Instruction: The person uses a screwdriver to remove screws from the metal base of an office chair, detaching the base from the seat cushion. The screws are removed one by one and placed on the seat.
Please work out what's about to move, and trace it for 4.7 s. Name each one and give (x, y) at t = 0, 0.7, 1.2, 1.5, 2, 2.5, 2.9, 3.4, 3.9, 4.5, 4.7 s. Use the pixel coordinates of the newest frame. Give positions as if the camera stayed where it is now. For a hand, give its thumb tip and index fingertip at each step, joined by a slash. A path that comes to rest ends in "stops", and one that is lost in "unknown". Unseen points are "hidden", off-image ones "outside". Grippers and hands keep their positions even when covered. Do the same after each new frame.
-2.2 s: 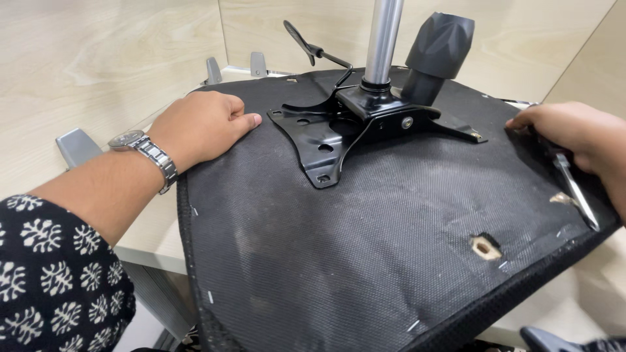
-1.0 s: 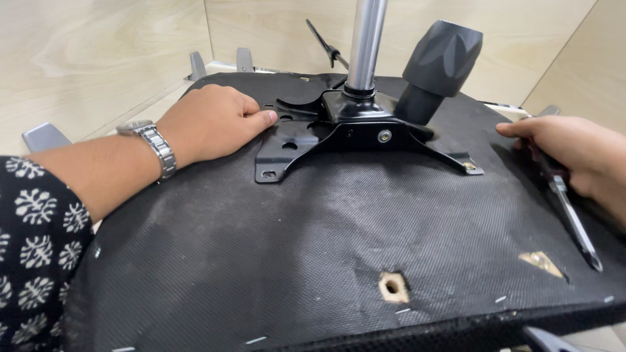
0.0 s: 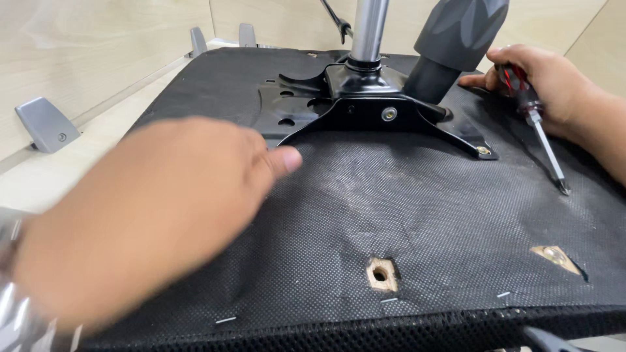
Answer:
black chair seat with metal base: (347, 164) (339, 168) (328, 162) (351, 174) stops
red and black screwdriver: (533, 117) (536, 143) (517, 150) (513, 150) (509, 153) (510, 153) (515, 144) (562, 69) (529, 62) (527, 69) (521, 75)
brass-headed screw: (483, 150) (483, 150) (483, 150) (483, 150) (483, 150) (483, 150) (483, 150) (483, 150) (483, 150) (483, 150) (479, 174)
left hand: (277, 160)/(229, 193) (219, 170)/(192, 219) (215, 127)/(201, 145) (224, 100)/(199, 112) (250, 92)/(241, 80) (261, 85)/(252, 80) (246, 83)/(243, 79) (245, 75)/(237, 80) (420, 22)/(441, 9) (549, 84)/(518, 70) (545, 97)/(515, 78)
right hand: (497, 48)/(492, 77) (508, 67)/(500, 93) (505, 76)/(500, 94) (502, 75)/(498, 95) (498, 76)/(494, 101) (498, 78)/(494, 103) (518, 61)/(511, 80) outside/(575, 28) outside/(591, 18) outside/(595, 24) outside/(589, 24)

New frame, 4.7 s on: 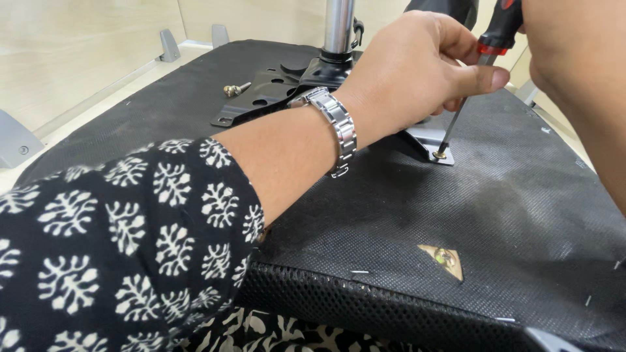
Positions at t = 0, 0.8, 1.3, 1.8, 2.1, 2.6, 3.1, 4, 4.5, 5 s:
brass-headed screw: (439, 155) (439, 154) (434, 159) (446, 155) (439, 154) (454, 150) (438, 154) (440, 163) (439, 157) (438, 153)
left hand: (505, 79)/(478, 62) (494, 75)/(484, 77) (498, 80)/(500, 76) (485, 87)/(499, 85) (489, 87)/(488, 82) (486, 99)/(479, 88) (485, 102)/(469, 90) (490, 96)/(469, 94) (488, 91)/(471, 91) (494, 96)/(482, 97)
right hand: outside/(549, 10) outside/(496, 6) outside outside outside/(518, 16) outside outside outside unknown

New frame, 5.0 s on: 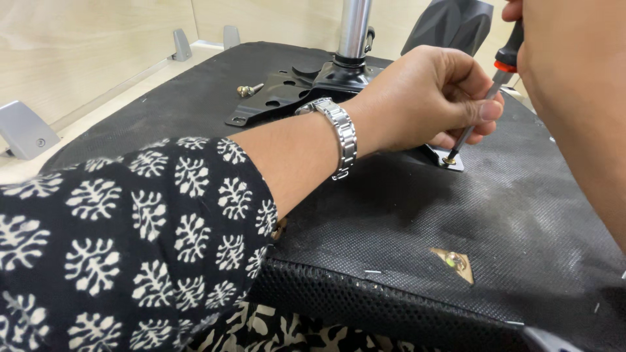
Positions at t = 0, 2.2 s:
left hand: (502, 109)/(490, 109) (518, 107)/(502, 115)
right hand: outside/(541, 16) outside/(566, 0)

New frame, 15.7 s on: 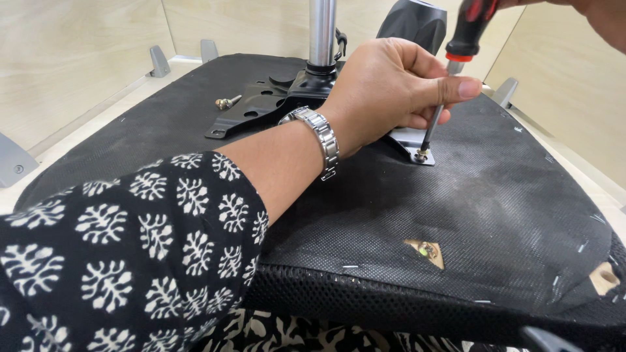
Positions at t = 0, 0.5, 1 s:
red and black screwdriver: (455, 67) (457, 65) (475, 57)
left hand: (474, 90)/(451, 89) (468, 85)/(470, 87) (474, 92)/(464, 83)

